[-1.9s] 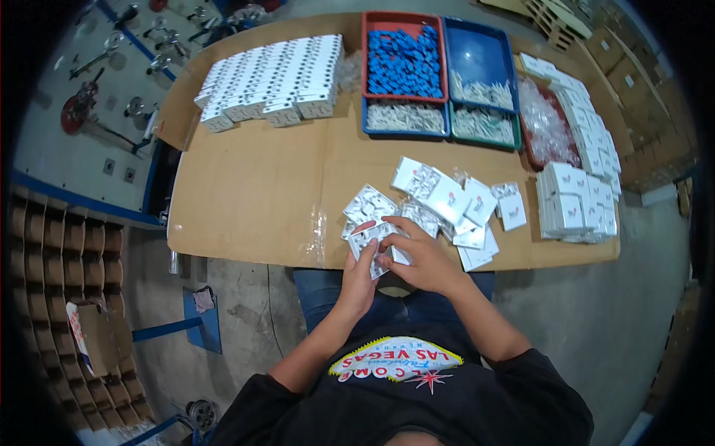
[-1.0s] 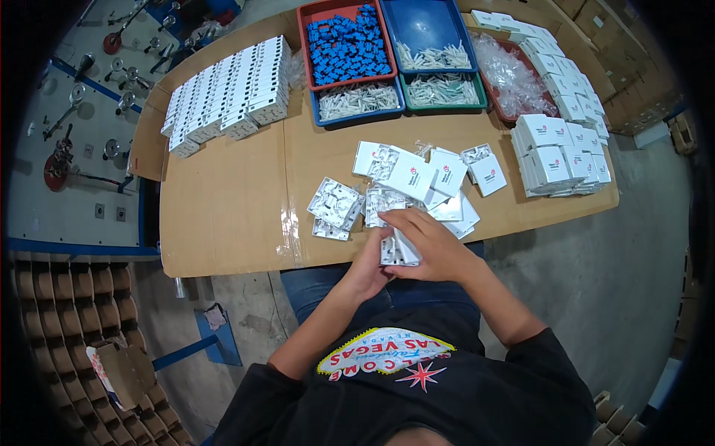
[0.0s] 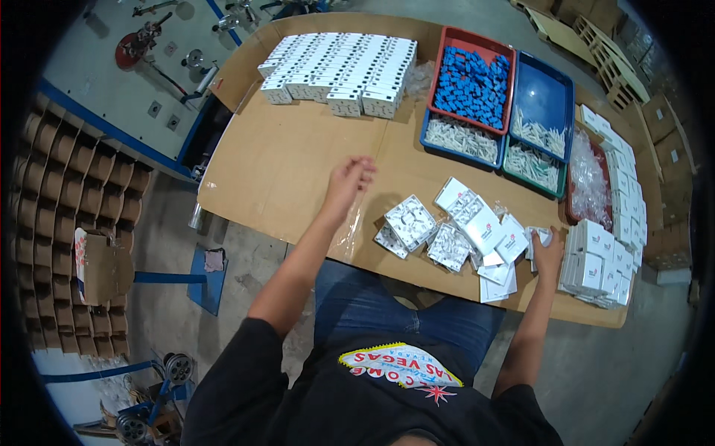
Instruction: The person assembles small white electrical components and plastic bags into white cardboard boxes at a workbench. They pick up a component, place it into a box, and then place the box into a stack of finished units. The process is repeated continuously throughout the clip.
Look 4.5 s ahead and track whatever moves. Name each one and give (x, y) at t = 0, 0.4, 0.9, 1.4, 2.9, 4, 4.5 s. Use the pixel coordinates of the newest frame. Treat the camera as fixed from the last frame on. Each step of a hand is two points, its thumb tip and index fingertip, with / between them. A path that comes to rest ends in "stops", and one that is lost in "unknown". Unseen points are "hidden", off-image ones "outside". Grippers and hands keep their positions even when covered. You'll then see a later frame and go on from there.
white plastic box base: (345, 103) (341, 103) (332, 107) (420, 246) (420, 271) (406, 268) (338, 238)
small blue connector: hidden hidden hidden hidden hidden (423, 245) (436, 239)
left hand: (366, 164)/(371, 164) (353, 115)/(317, 103) (351, 113)/(315, 104) (413, 270)/(430, 250) (394, 247)/(425, 248) (410, 276)/(411, 247) (344, 246)/(328, 214)
right hand: (534, 232)/(552, 228) (532, 233)/(549, 229) (546, 237)/(560, 232) (428, 239)/(420, 227) (430, 270)/(433, 236) (418, 255)/(424, 237) (435, 239)/(444, 225)

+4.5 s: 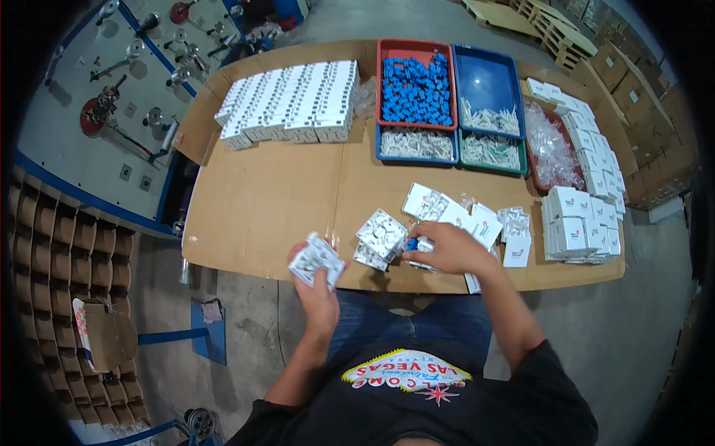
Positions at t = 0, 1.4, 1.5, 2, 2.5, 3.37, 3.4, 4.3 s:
white plastic box base: (317, 262) (369, 280) (361, 276) (348, 264) (323, 262) (325, 245) stops
white square cover with logo: (456, 219) (456, 219) (456, 219) (456, 219) (456, 219) (451, 221) (450, 221) (408, 197)
small clear bag of screws: hidden hidden hidden hidden (330, 236) (350, 206) stops
left hand: (327, 269)/(306, 243) (352, 263)/(373, 260) (346, 268)/(359, 259) (325, 249)/(348, 240) (303, 250)/(327, 239) (315, 235)/(305, 228) (316, 236)/(304, 227) (406, 207)/(397, 189)
right hand: (409, 244)/(417, 229) (366, 290)/(367, 247) (365, 285)/(367, 251) (353, 272)/(359, 261) (332, 268)/(330, 256) (440, 236)/(454, 200) (442, 240)/(456, 201) (411, 226)/(417, 193)

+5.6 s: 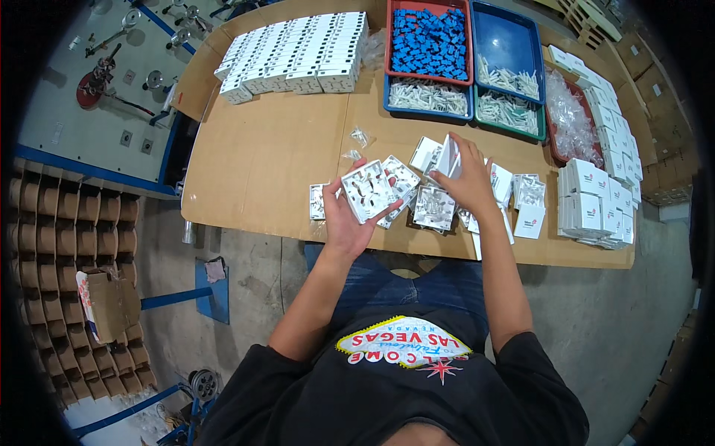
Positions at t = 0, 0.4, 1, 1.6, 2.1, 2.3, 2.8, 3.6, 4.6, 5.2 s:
white plastic box base: (369, 191) (377, 190) (379, 186) (381, 189) (426, 223) (397, 202) (480, 238) (619, 193) hidden hidden
white square cover with logo: (449, 158) (418, 155) (389, 196) (390, 192) (435, 227) (418, 215) (496, 243) (620, 191) hidden hidden
white square cover with logo: hidden hidden (462, 170) (462, 170) (462, 170) (462, 170) (462, 170) (462, 170) (460, 171) (469, 152)
left hand: (336, 178)/(369, 160) (346, 179)/(373, 155) (356, 186)/(379, 156) (395, 200)/(387, 163) (433, 236)/(434, 197) (407, 214)/(399, 180) (485, 234)/(485, 227) (431, 241)/(436, 228) (444, 240)/(446, 230) (397, 207)/(367, 169)
right hand: (433, 173)/(455, 135) (401, 176)/(424, 134) (370, 218)/(398, 168) (404, 201)/(400, 174) (463, 178)/(434, 194) (424, 200)/(419, 194) (483, 252)/(485, 232) (611, 181)/(613, 182) (456, 184)/(461, 155) (463, 163)/(463, 139)

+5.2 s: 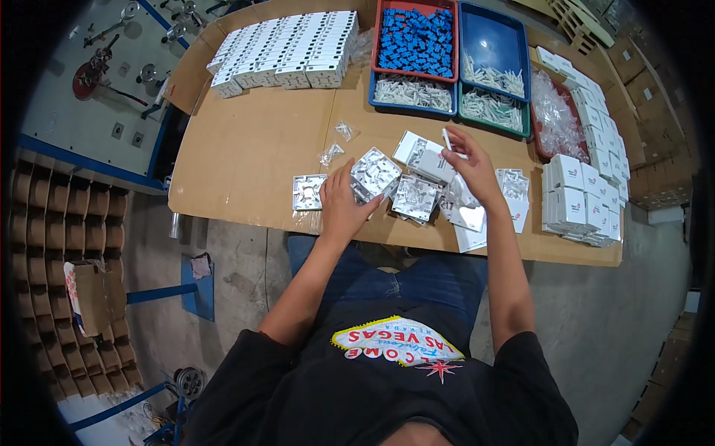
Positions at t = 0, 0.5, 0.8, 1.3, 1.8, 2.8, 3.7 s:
white plastic box base: (375, 173) (367, 189) (364, 184) (363, 195) (365, 192) (401, 212) (461, 227)
white square cover with logo: (449, 145) (387, 176) (388, 182) (383, 190) (375, 194) (406, 216) (461, 231)
left hand: (379, 199)/(349, 161) (393, 208)/(366, 156) (394, 216)/(368, 167) (343, 178)/(369, 166) (339, 178)/(369, 165) (407, 224)/(405, 199) (462, 237)/(463, 220)
right hand: (443, 154)/(444, 132) (383, 186)/(389, 155) (380, 193)/(386, 159) (369, 217)/(380, 173) (363, 224)/(374, 177) (431, 178)/(416, 191) (499, 198)/(473, 215)

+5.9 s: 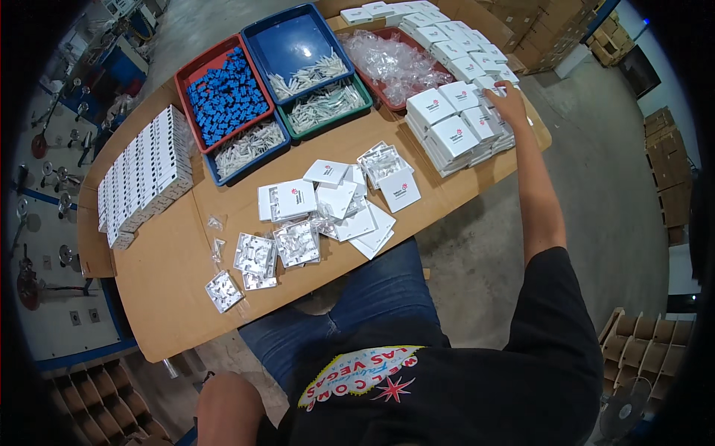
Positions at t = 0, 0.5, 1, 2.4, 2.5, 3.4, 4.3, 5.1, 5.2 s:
white plastic box base: (256, 254) (256, 254) (256, 254) (258, 254) (257, 256) (257, 273) (244, 274) (264, 268) (277, 264)
white square cover with logo: (326, 172) (326, 172) (318, 174) (296, 201) (294, 203) (272, 248) (256, 272) (273, 266) (285, 262)
right hand: (483, 90)/(497, 86) (489, 84)/(500, 79) (330, 188)/(329, 176) (306, 180)/(277, 182) (305, 183)/(275, 186) (267, 271)/(264, 226) (262, 299)/(248, 259) (280, 280)/(272, 244) (294, 293)/(281, 249)

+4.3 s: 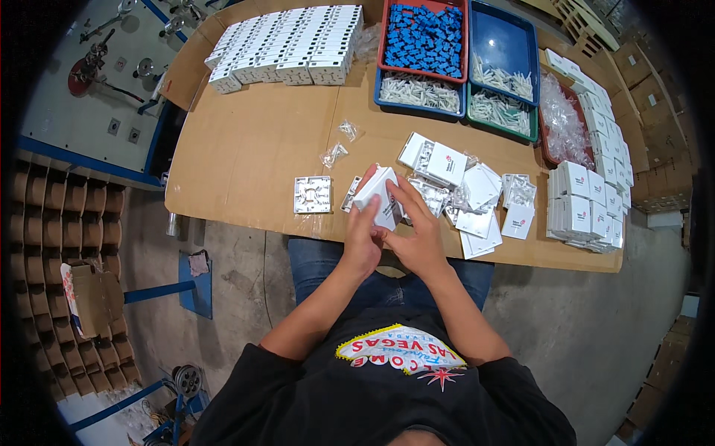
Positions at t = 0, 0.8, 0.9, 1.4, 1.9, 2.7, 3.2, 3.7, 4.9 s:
white plastic box base: (373, 195) (385, 204) (399, 209) (613, 236) (611, 234) hidden hidden hidden hidden
white square cover with logo: (382, 201) (384, 208) (394, 212) (612, 232) (611, 231) hidden hidden hidden hidden
white square cover with logo: (447, 164) (447, 164) (447, 164) (447, 164) (447, 164) (444, 163) (455, 144) (412, 171) (367, 202)
left hand: (367, 194)/(376, 171) (386, 204)/(394, 193) (393, 201)/(405, 191) (425, 229)/(432, 217) (415, 228)/(422, 221) (374, 223)/(349, 180) (371, 204)/(346, 167) (332, 177)/(365, 163) (336, 184)/(363, 163)
right hand: (373, 229)/(389, 185) (404, 224)/(418, 189) (407, 244)/(424, 199) (606, 234)/(619, 234) (609, 234)/(616, 233) (441, 178)/(440, 151) (451, 156)/(456, 133) (440, 154)/(403, 154) (357, 215)/(375, 182)

